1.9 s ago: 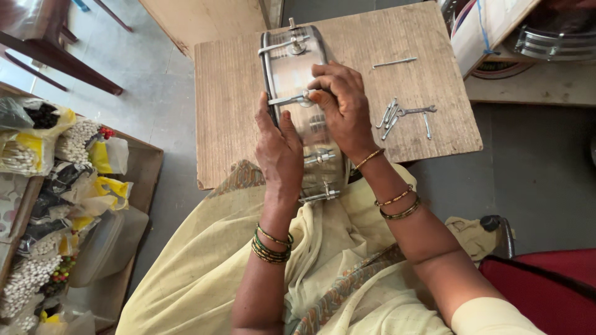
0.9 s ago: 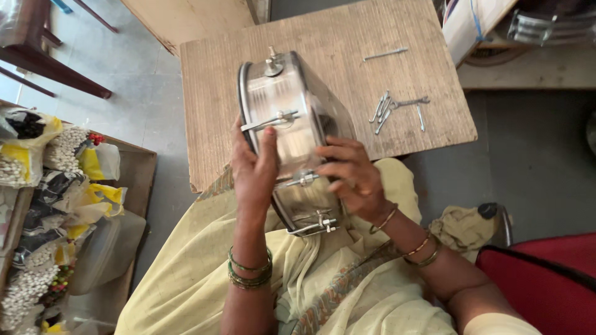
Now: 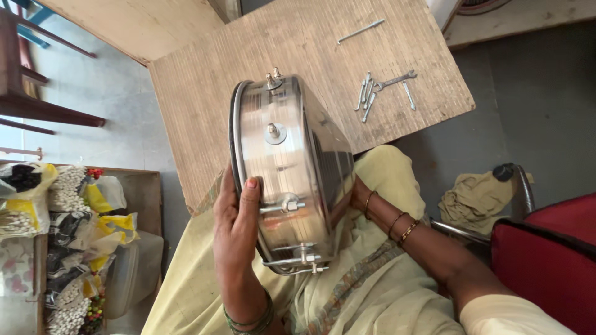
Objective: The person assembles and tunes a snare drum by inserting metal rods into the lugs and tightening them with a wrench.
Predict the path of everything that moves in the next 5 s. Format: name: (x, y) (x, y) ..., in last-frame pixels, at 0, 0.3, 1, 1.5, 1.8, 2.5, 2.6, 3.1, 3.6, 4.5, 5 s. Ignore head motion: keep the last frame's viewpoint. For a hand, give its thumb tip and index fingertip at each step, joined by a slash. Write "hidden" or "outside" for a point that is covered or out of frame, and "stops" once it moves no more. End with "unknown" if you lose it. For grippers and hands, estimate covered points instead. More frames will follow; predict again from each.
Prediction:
shiny steel drum: (289, 172) (272, 140) (268, 140) (273, 144) (274, 144) (269, 146) (264, 151) (261, 166) (259, 165) (255, 178) (265, 162)
hooked metal tension rod: (369, 108) (369, 108) (369, 108) (368, 104) (371, 109) (392, 99) (385, 85) (235, 161) (232, 146) (240, 156) (245, 149)
left hand: (252, 179)/(246, 154) (242, 175)/(218, 150) (230, 172)/(211, 155) (231, 162)/(213, 146) (234, 163)/(219, 145) (235, 162)/(206, 138) (231, 163)/(199, 140) (231, 169)/(199, 149) (235, 168)/(199, 148) (234, 179)/(192, 171) (245, 171)/(211, 151)
right hand: (331, 164)/(318, 168) (325, 127)/(308, 133) (354, 121)/(354, 110) (358, 124)/(365, 119) (375, 112)/(375, 111) (392, 99)/(390, 93) (391, 86)/(386, 75) (231, 150)/(215, 136) (222, 128)/(211, 116) (269, 143)/(273, 126) (273, 138)/(276, 128)

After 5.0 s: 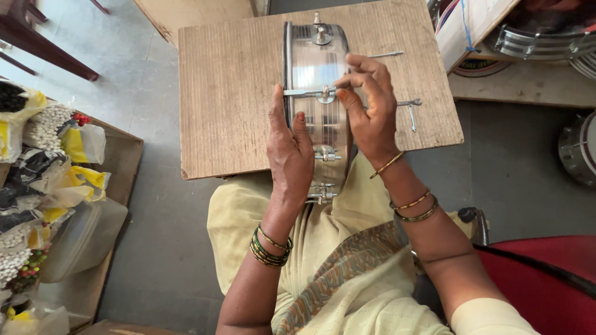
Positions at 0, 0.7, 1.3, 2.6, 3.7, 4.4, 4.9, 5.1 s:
left hand: (298, 115)/(274, 86) (291, 109)/(269, 80) (308, 116)/(287, 86) (299, 119)/(276, 89) (301, 119)/(278, 90) (304, 118)/(282, 87) (307, 121)/(283, 92) (305, 123)/(282, 94)
right hand: (335, 90)/(339, 83) (333, 77)/(347, 64) (347, 78)/(376, 34) (352, 94)/(342, 84) (336, 97)/(341, 88) stops

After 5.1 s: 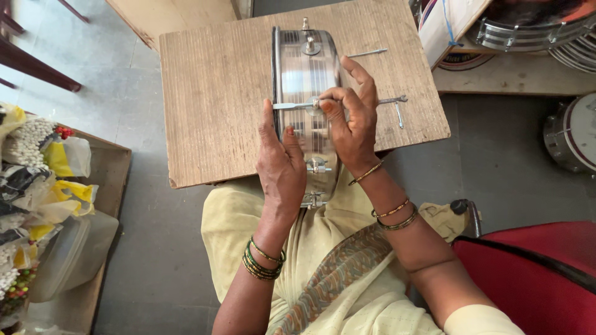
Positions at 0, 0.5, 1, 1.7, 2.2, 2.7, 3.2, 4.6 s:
shiny steel drum: (307, 117) (307, 116) (308, 116) (305, 115) (307, 122) (295, 125) (296, 127) (278, 122)
hooked metal tension rod: (298, 105) (299, 104) (300, 104) (296, 103) (295, 107) (292, 133) (295, 131) (280, 209)
left hand: (288, 129)/(263, 102) (289, 129)/(264, 101) (289, 129)/(263, 100) (285, 126)/(261, 98) (284, 130)/(260, 101) (267, 113)/(247, 87) (269, 113)/(249, 88) (260, 147)/(240, 128)
right hand: (319, 100)/(324, 93) (320, 102)/(321, 95) (320, 104)/(322, 94) (315, 102)/(319, 94) (314, 105)/(317, 98) (301, 133)/(306, 125) (301, 136)/(306, 124) (339, 135)/(320, 136)

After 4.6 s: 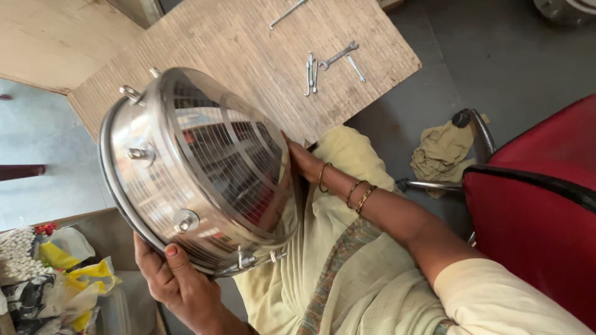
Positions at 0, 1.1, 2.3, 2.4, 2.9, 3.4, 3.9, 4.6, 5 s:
shiny steel drum: (200, 172) (190, 170) (185, 207) (183, 213) (185, 207) (179, 221) (189, 205) (183, 212) (184, 209)
hooked metal tension rod: (244, 261) (225, 237) (223, 243) (220, 248) (225, 245) (220, 257) (230, 243) (225, 252) (228, 250)
hooked metal tension rod: (356, 69) (345, 73) (167, 165) (165, 164) (205, 145) (178, 172) (184, 168) stops
left hand: (167, 247)/(140, 231) (157, 215)/(125, 194) (157, 217)/(113, 200) (155, 220)/(107, 206) (160, 216)/(111, 201) (157, 226)/(107, 225) (168, 219)/(137, 223) (163, 226)/(124, 219) (162, 223)/(120, 214)
right hand: (283, 135)/(267, 141) (350, 81)/(354, 79) (115, 223)/(102, 212) (110, 218)/(92, 208) (197, 177)/(194, 160) (166, 205)/(162, 180) (184, 185)/(178, 175) (172, 195)/(176, 171) (190, 195)/(179, 179)

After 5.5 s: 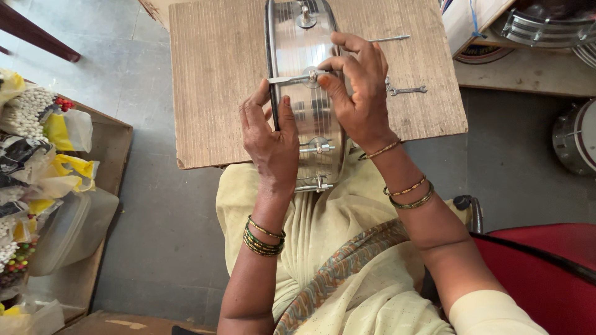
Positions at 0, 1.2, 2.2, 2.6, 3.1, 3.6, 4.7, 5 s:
shiny steel drum: (307, 94) (306, 94) (307, 95) (306, 94) (305, 95) (311, 95) (348, 111) (325, 129)
hooked metal tension rod: (316, 149) (315, 147) (316, 147) (315, 147) (315, 147) (318, 148) (359, 209) (331, 223)
hooked metal tension rod: (294, 79) (293, 79) (294, 78) (293, 78) (292, 78) (297, 76) (350, 182) (319, 202)
left hand: (285, 99)/(265, 81) (285, 99)/(264, 80) (285, 100)/(264, 78) (284, 99)/(263, 77) (284, 99)/(263, 78) (284, 101)/(265, 78) (322, 152)/(301, 123) (317, 129)/(292, 102)
right hand: (318, 78)/(324, 67) (318, 67)/(321, 67) (315, 73)/(319, 67) (315, 75)/(321, 67) (315, 76)/(317, 68) (315, 74)/(319, 64) (361, 188)/(365, 177) (380, 130)/(373, 127)

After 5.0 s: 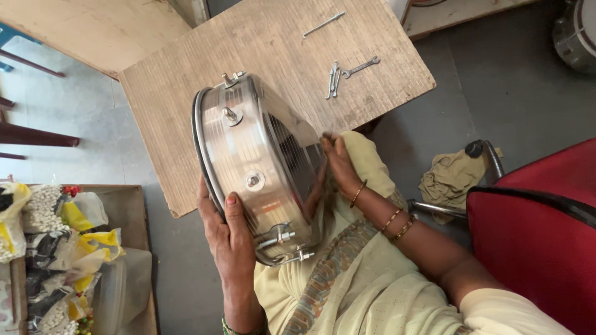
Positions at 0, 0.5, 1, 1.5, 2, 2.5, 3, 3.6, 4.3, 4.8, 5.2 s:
shiny steel drum: (261, 167) (268, 174) (271, 175) (241, 149) (232, 121) (232, 127) (235, 143) (231, 149) (228, 147) (236, 146) (243, 141)
hooked metal tension rod: (292, 258) (280, 269) hidden hidden hidden hidden hidden hidden hidden hidden hidden
hooked metal tension rod: (275, 241) (273, 259) (296, 269) (276, 244) (265, 212) (254, 207) (259, 206) (265, 208) (263, 205) (265, 215) (261, 208)
hooked metal tension rod: (336, 83) (336, 83) (336, 83) (336, 83) (336, 83) (342, 96) (308, 139) (210, 198) (242, 154) (238, 173) (229, 168)
left hand: (229, 194)/(201, 172) (234, 206)/(216, 181) (256, 245)/(224, 220) (217, 192)/(192, 172) (195, 147)/(178, 130) (199, 136)/(186, 121) (205, 142)/(187, 124) (216, 144)/(188, 128) (211, 145)/(189, 123) (256, 167)/(196, 139) (222, 172)/(210, 163)
right hand: (325, 140)/(322, 135) (318, 158)/(300, 170) (310, 132)/(297, 138) (294, 123)/(287, 124) (343, 102)/(352, 97) (349, 104)/(356, 101) (333, 120)/(336, 111) (232, 173)/(235, 160) (270, 140)/(275, 130) (267, 148)/(275, 135) (255, 153)/(265, 137)

